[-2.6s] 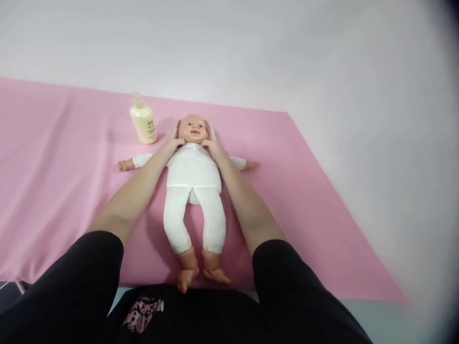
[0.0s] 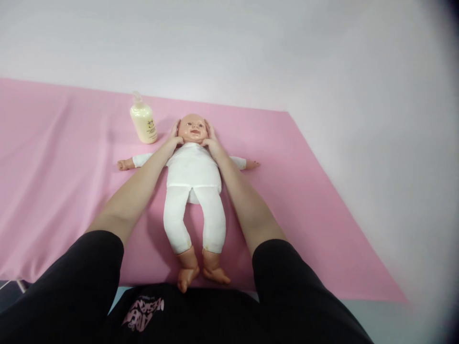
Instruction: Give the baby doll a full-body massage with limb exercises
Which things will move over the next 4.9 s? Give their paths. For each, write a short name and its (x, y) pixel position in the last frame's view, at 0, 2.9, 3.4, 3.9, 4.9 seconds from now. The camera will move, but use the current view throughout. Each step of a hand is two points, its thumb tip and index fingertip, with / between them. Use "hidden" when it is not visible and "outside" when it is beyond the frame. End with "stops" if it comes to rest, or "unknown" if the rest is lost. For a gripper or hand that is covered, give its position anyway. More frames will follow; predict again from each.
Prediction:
right hand: (199, 142)/(204, 117) (201, 126)/(200, 118) (195, 134)/(202, 117) (200, 127)/(202, 116) (196, 131)/(194, 118)

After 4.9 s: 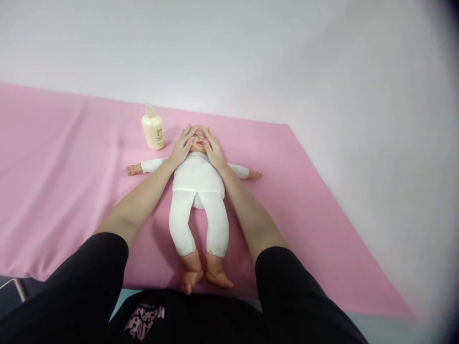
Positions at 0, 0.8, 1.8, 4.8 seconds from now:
left hand: (197, 138)/(199, 129) (198, 121)/(202, 113) (200, 170)/(202, 156) (202, 189)/(215, 184)
right hand: (202, 140)/(200, 128) (179, 182)/(174, 174) (200, 197)/(195, 183) unknown

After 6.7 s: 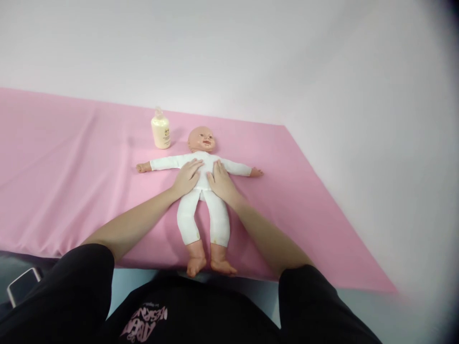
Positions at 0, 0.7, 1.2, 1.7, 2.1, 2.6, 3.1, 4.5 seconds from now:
left hand: (199, 173)/(206, 166) (196, 169)/(200, 160) (182, 161)/(181, 155) (184, 161)/(182, 155) (184, 162)/(182, 155) (185, 162)/(182, 156) (210, 177)/(215, 168) (196, 166)/(199, 156)
right hand: (206, 173)/(212, 162) (214, 165)/(215, 157) (231, 164)/(236, 161) (205, 171)/(205, 158) (172, 226)/(167, 219) (209, 166)/(207, 157) (220, 161)/(219, 155) (216, 163)/(217, 156)

